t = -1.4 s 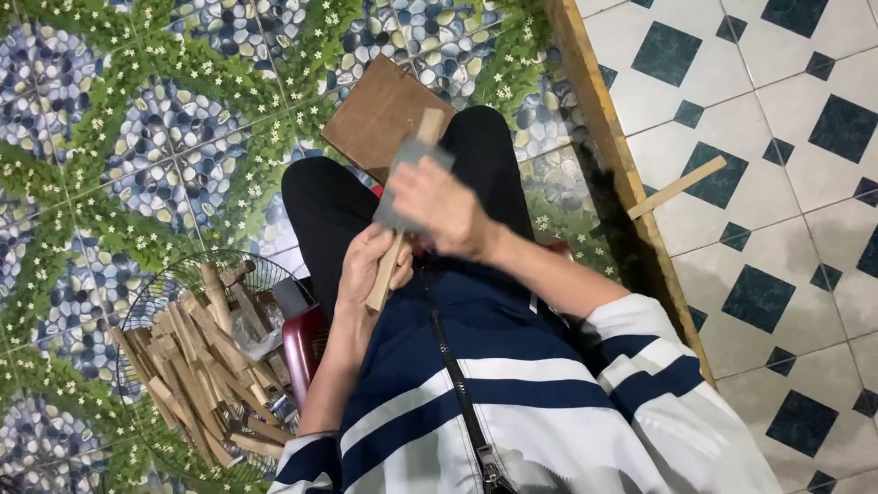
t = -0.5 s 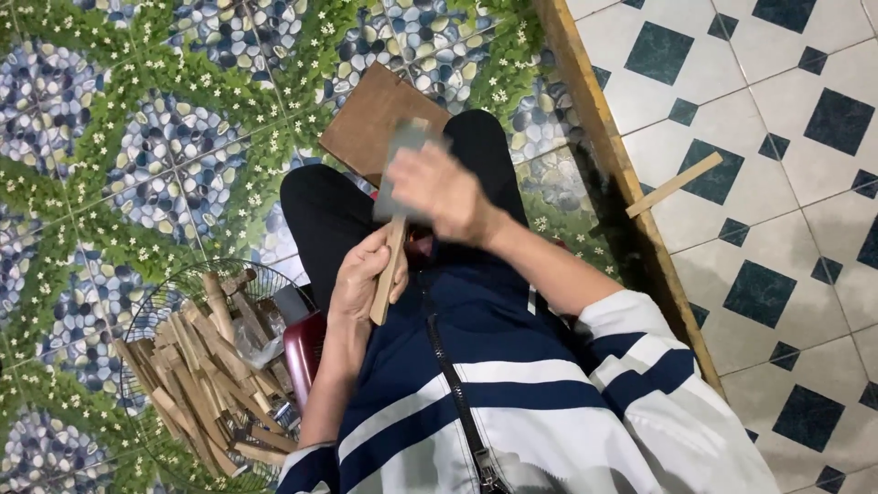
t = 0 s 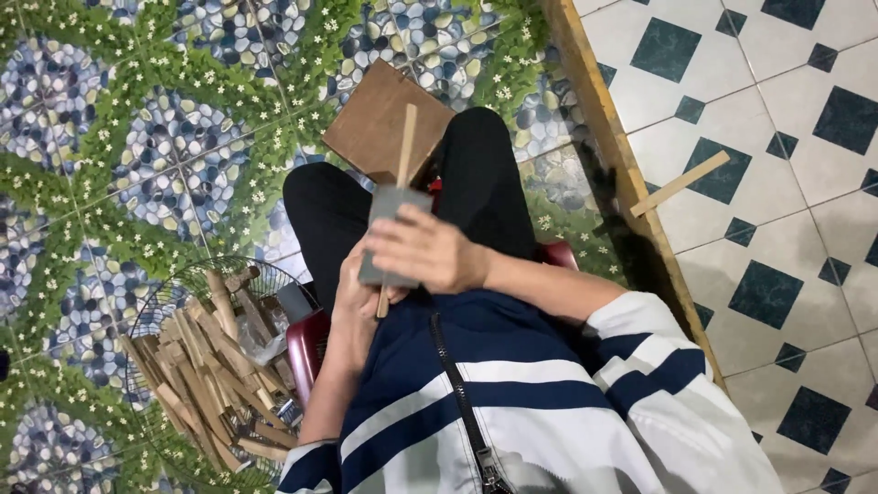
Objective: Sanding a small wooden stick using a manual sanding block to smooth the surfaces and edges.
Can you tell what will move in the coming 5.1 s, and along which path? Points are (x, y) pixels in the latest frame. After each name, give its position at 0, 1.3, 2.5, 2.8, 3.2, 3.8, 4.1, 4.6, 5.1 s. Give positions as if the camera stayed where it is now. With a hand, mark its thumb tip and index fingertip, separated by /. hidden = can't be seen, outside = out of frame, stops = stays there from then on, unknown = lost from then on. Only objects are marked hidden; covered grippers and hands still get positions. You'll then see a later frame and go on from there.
gray sanding block: (395, 236) (399, 205) (423, 153) (399, 202) (399, 218) (390, 240) (417, 147) (429, 125) (400, 192)
left hand: (382, 241)/(398, 219) (389, 242)/(401, 223) (393, 238)/(414, 214) (384, 241)/(408, 227) (375, 238)/(400, 268) (371, 240)/(404, 234) (384, 237)/(410, 215) (381, 240)/(407, 227) (380, 242)/(414, 232)
right hand: (424, 277)/(372, 254) (427, 242)/(378, 218) (419, 194)/(396, 168) (422, 233)/(376, 214) (416, 251)/(375, 234) (417, 268)/(370, 250) (415, 189)/(391, 166) (424, 154)/(407, 136) (418, 221)/(381, 207)

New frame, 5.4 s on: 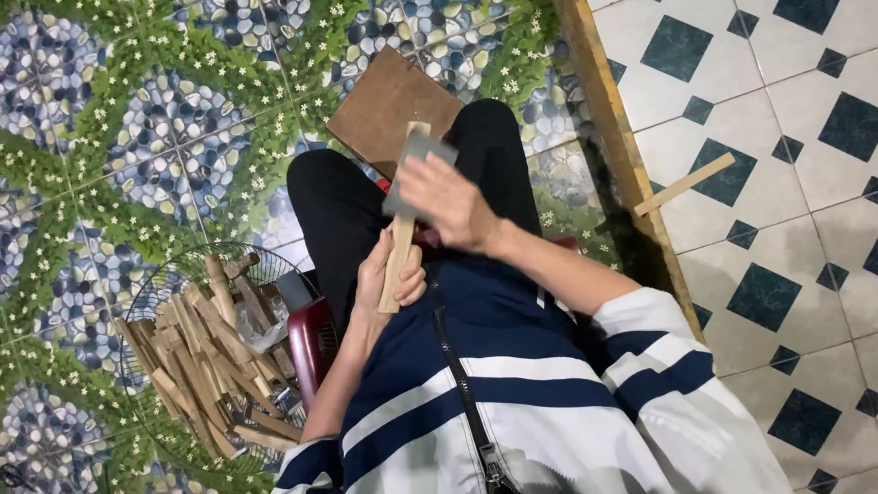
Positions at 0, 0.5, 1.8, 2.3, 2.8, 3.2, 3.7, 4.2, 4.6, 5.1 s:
gray sanding block: (420, 178) (424, 162) (419, 229) (419, 222) (421, 223) (422, 181) (429, 181) (430, 183) (435, 144) (417, 242)
right hand: (427, 205)/(397, 190) (426, 196)/(399, 176) (450, 262)/(399, 240) (442, 245)/(398, 231) (446, 248)/(401, 230) (435, 207)/(400, 191) (441, 214)/(408, 192) (445, 211)/(410, 195) (441, 171)/(417, 152) (447, 285)/(395, 258)

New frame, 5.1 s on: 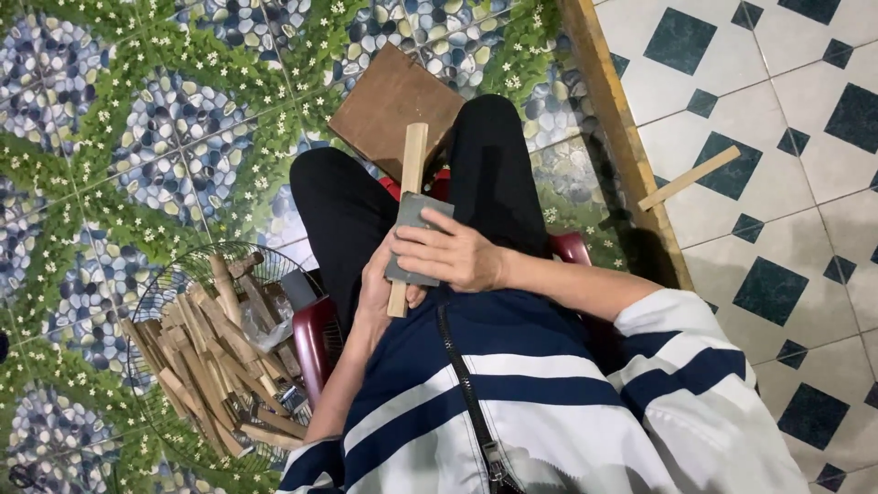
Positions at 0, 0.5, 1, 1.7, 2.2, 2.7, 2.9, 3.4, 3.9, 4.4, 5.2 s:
flat wooden stick: (406, 221) (408, 224) (406, 223) (405, 225) (406, 224) (406, 226) (409, 226) (390, 159) (393, 167) (405, 182) (386, 181)
gray sanding block: (418, 240) (433, 156) (420, 232) (423, 222) (422, 234) (427, 219) (432, 178) (394, 168) (400, 195) (430, 145) (392, 210)
left hand: (388, 240)/(420, 221) (394, 240)/(416, 215) (388, 238)/(420, 264) (389, 241)/(411, 215) (388, 242)/(409, 218) (391, 239)/(413, 212) (396, 241)/(415, 210) (369, 184)/(397, 167) (379, 186)/(390, 196) (392, 201)/(412, 179) (386, 211)/(403, 188)
right hand: (449, 282)/(396, 256) (443, 192)/(410, 168) (442, 261)/(396, 246) (452, 253)/(401, 234) (445, 264)/(398, 247) (444, 249)/(405, 231) (448, 219)/(409, 198) (419, 225)/(372, 193) (428, 248)/(374, 215) (439, 202)/(401, 164) (417, 243)/(369, 225)

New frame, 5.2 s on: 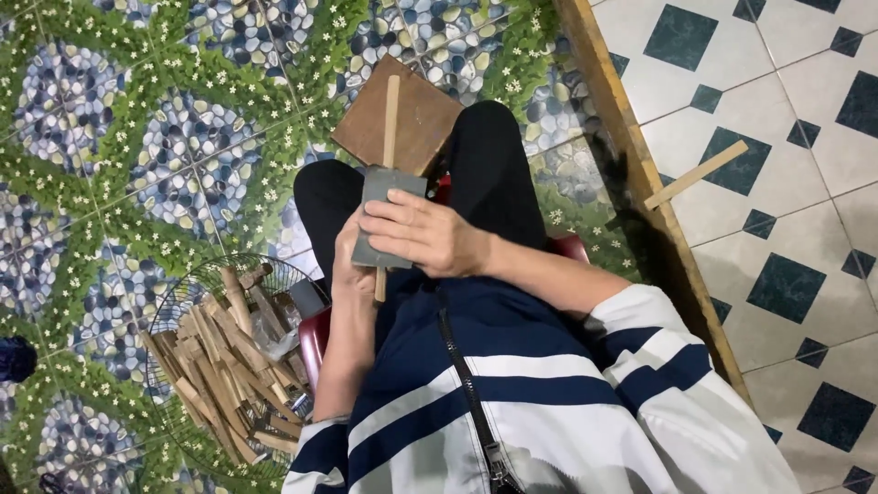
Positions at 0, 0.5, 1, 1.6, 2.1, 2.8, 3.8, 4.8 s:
flat wooden stick: (387, 189) (386, 193) (398, 206) (389, 224) (402, 229) (390, 226) (408, 230) (405, 230)
gray sanding block: (390, 218) (397, 209) (419, 176) (401, 225) (418, 198) (403, 237) (431, 162) (429, 162)
left hand: (388, 218)/(404, 195) (383, 217)/(398, 196) (394, 221)/(409, 199) (386, 238)/(404, 215) (393, 242)/(411, 216) (389, 241)/(406, 216) (392, 231)/(422, 207) (399, 265)/(420, 218)
right hand: (415, 250)/(368, 234) (426, 253)/(374, 223) (437, 222)/(395, 191) (420, 256)/(381, 237) (440, 244)/(399, 213) (422, 269)/(383, 250) (440, 202)/(412, 176) (443, 205)/(407, 179)

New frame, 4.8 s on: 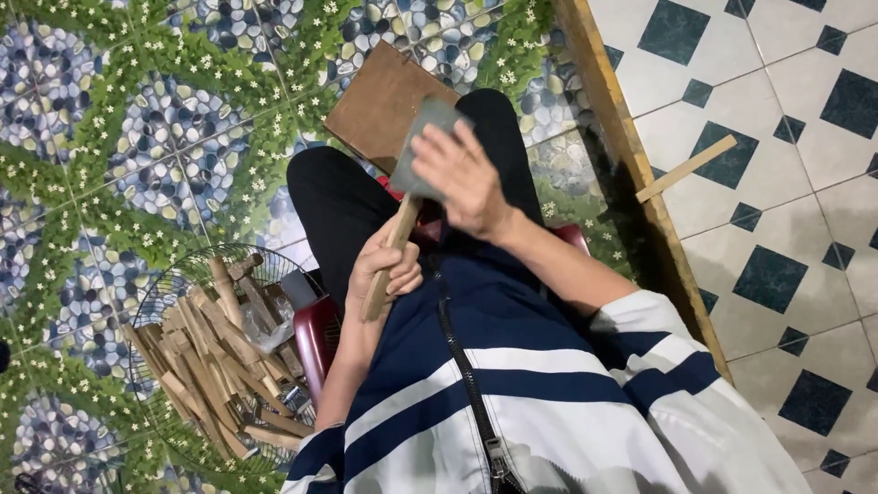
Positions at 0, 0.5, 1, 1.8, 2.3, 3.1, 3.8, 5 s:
gray sanding block: (431, 150) (417, 177) (410, 194) (415, 183) (420, 171) (409, 202) (435, 148) (407, 205)
left hand: (399, 255)/(420, 208) (415, 263)/(415, 228) (412, 263)/(410, 222) (401, 261)/(409, 211) (405, 262)/(412, 202) (413, 265)/(413, 235) (419, 267)/(417, 205) (409, 266)/(413, 229)
right hand: (445, 193)/(408, 167) (432, 219)/(395, 191) (430, 229)/(392, 206) (429, 225)/(395, 196) (434, 218)/(401, 187) (431, 232)/(394, 214) (447, 189)/(412, 166) (430, 242)/(389, 219)

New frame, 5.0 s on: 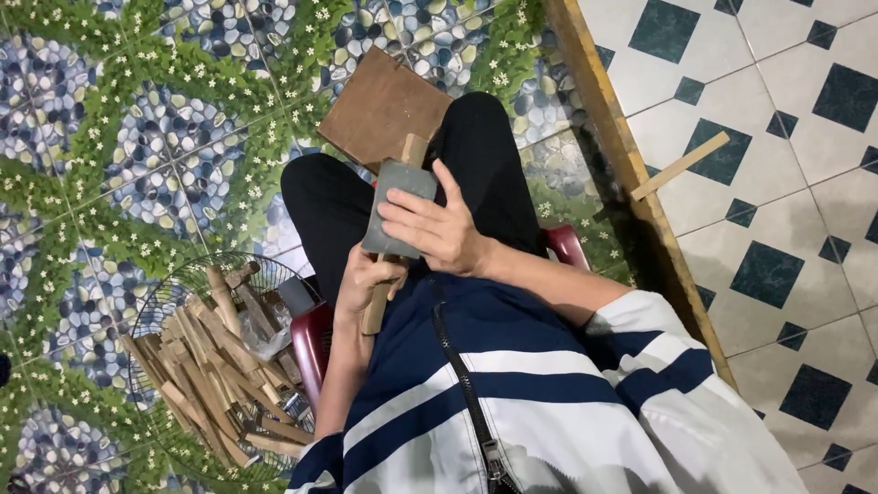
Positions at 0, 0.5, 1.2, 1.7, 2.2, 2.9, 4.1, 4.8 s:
gray sanding block: (399, 210) (398, 203) (402, 190) (391, 216) (403, 194) (421, 152) (407, 183) (419, 148)
left hand: (405, 269)/(407, 232) (403, 269)/(407, 241) (393, 267)/(400, 209) (389, 265)/(396, 223) (395, 269)/(403, 215) (405, 271)/(411, 203) (401, 271)/(409, 210) (400, 269)/(408, 201)
right hand: (423, 247)/(381, 224) (424, 245)/(381, 215) (431, 231)/(383, 204) (417, 248)/(377, 226) (422, 229)/(387, 206) (431, 185)/(402, 164) (421, 213)/(391, 192) (426, 184)/(400, 163)

